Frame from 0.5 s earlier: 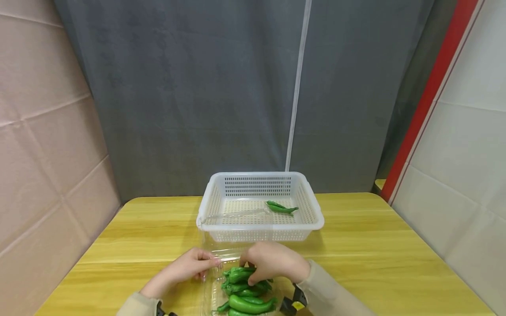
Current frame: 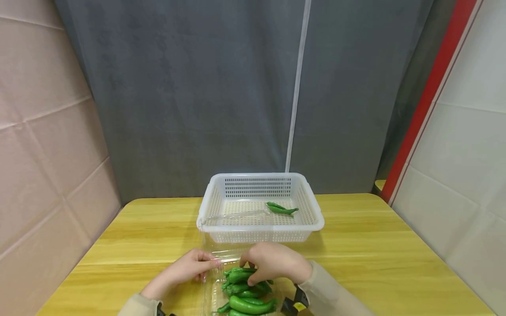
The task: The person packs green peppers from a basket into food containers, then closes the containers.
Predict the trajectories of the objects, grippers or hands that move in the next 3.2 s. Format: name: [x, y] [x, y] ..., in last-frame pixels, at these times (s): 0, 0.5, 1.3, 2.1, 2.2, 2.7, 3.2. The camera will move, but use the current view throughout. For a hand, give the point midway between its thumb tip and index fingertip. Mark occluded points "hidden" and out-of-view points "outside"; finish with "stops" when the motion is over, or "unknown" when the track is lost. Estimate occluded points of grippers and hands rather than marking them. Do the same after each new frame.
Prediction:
right hand: [245, 282] [245, 276] [261, 253] [284, 222] [284, 219] [281, 210] [277, 195]

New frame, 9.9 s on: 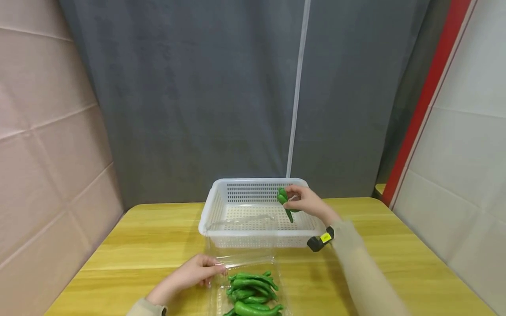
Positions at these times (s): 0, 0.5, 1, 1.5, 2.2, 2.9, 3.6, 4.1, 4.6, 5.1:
pair of green peppers: [285, 202] [290, 200] [287, 202] [279, 207] [245, 259] [242, 303] [243, 303] [243, 304] [245, 304] [276, 303]
right hand: [283, 202] [289, 200] [286, 201] [277, 209] [241, 266] [246, 307] [246, 309] [246, 313] [248, 311] [282, 266]

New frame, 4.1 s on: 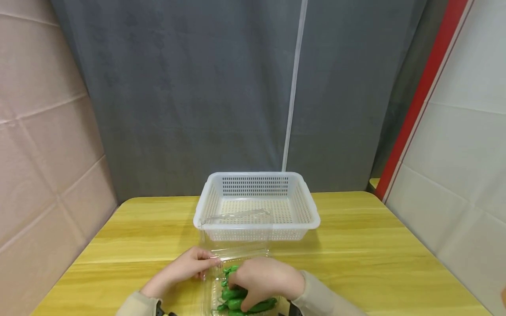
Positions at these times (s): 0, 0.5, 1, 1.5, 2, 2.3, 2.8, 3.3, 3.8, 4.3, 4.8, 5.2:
clear plastic clamshell container: [240, 277] [240, 276] [243, 277] [248, 277] [252, 277] [254, 273] [256, 275] [257, 274] [258, 271] [262, 271] stops
pair of green peppers: [237, 298] [240, 298] [270, 298] stops
left hand: [218, 268] [219, 268] [220, 267] [221, 269] [225, 265] [229, 261] [234, 252] [235, 249] [235, 244] [230, 251] stops
right hand: [240, 306] [243, 304] [277, 260] [291, 249] [292, 247] [293, 256] [289, 268] [289, 265] [289, 249] [290, 249] [288, 257] [289, 256]

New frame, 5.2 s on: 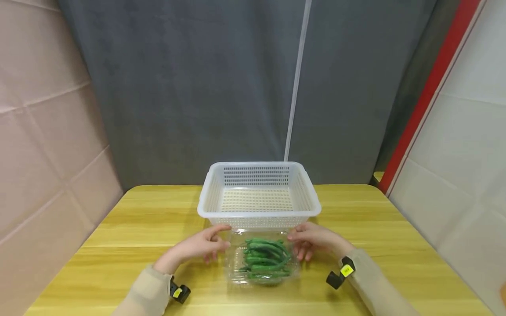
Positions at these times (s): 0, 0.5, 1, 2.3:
left hand: [229, 239] [226, 279] stops
right hand: [288, 244] [289, 242] [289, 241] [297, 281]

